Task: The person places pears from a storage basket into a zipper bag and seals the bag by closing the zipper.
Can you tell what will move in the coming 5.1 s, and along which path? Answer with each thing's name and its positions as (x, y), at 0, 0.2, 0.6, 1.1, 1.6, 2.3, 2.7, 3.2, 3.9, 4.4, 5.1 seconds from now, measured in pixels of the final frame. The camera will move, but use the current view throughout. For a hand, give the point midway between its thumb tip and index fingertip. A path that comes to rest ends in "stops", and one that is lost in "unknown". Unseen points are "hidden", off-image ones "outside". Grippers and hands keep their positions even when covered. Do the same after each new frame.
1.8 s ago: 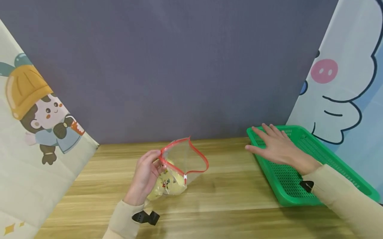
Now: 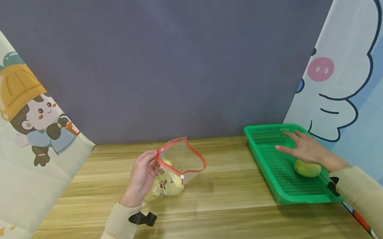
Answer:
yellow pear: (308, 169) (308, 169) (308, 169) (308, 169) (308, 169) (304, 187) (301, 195) (297, 197) (302, 195) (302, 191) (296, 187)
clear bag with red zipper: (176, 168) (176, 168) (176, 168) (170, 175) stops
left hand: (158, 153) (158, 153) (158, 153) (153, 158) stops
right hand: (285, 141) (287, 142) (291, 143) (297, 160) (302, 167) (304, 176) (300, 183) (296, 189) (299, 182) (299, 178) (295, 171)

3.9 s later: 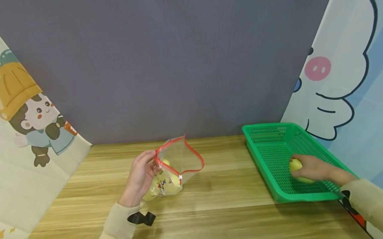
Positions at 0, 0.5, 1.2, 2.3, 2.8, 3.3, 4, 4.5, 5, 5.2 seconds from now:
yellow pear: (300, 171) (301, 166) (298, 161) (283, 153) (273, 151) (263, 150) (249, 151) (239, 151) (230, 149) (226, 148)
right hand: (294, 169) (294, 165) (290, 158) (276, 152) (268, 151) (257, 149) (244, 150) (235, 151) (225, 148) (221, 148)

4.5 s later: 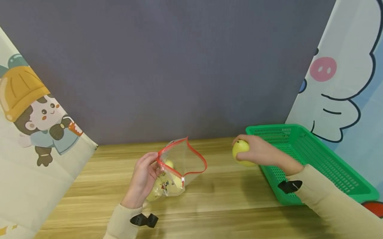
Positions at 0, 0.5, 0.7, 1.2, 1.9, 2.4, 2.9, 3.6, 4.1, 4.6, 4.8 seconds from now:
yellow pear: (243, 153) (233, 150) (230, 149) (221, 145) (208, 145) (201, 148) (192, 152) (184, 158) (182, 159) (186, 175) (186, 175)
clear bag with red zipper: (178, 169) (178, 169) (177, 169) (177, 169) (177, 169) (176, 169) (176, 170) (171, 172) (170, 172) (172, 174) (175, 173)
right hand: (238, 153) (228, 150) (224, 149) (215, 145) (202, 145) (194, 147) (184, 152) (176, 159) (173, 159) (175, 161) (179, 153)

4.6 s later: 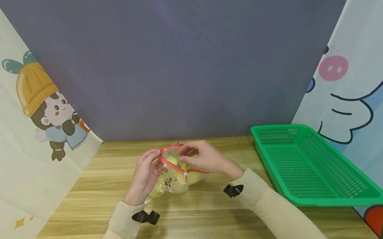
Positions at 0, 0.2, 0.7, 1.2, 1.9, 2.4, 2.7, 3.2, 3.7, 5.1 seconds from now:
yellow pear: (191, 173) (191, 173) (191, 173) (191, 173) (191, 173) (191, 173) (187, 182) stops
clear bag with red zipper: (177, 171) (180, 170) (180, 169) (180, 168) (181, 169) (182, 169) (182, 171) (183, 172) (187, 171) (182, 166)
left hand: (162, 152) (161, 152) (161, 152) (161, 152) (161, 152) (167, 154) (169, 156) (170, 158) (177, 169) (178, 191)
right hand: (180, 158) (184, 151) (192, 142) (195, 143) (193, 146) (194, 139) (194, 138) (193, 138) (194, 137) (198, 133)

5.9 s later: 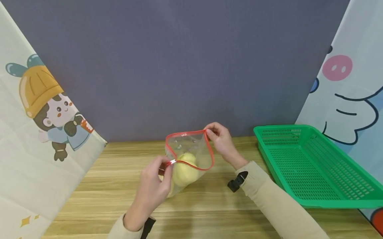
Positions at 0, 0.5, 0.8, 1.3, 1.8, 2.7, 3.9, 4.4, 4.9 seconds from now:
yellow pear: (185, 173) (189, 170) (192, 169) (192, 165) (190, 164) (183, 164) (187, 165) stops
clear bag with red zipper: (187, 161) (187, 161) (189, 160) (193, 158) (197, 157) (199, 156) (203, 155) stops
left hand: (172, 167) (168, 160) (167, 156) (162, 147) (161, 141) (162, 135) (168, 133) stops
right hand: (207, 131) (214, 127) (218, 126) (228, 124) (237, 124) (241, 124) (243, 125) (216, 119) (192, 122)

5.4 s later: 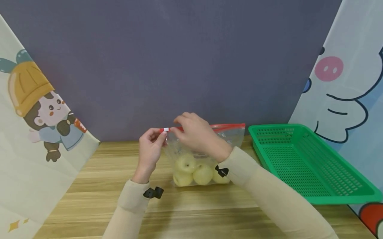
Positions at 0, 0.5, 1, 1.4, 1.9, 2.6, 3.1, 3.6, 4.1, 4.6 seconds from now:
right hand: (173, 127) (167, 129) (166, 131) (167, 132) (169, 133) (173, 133) (175, 134) (177, 133) (178, 133) (181, 134)

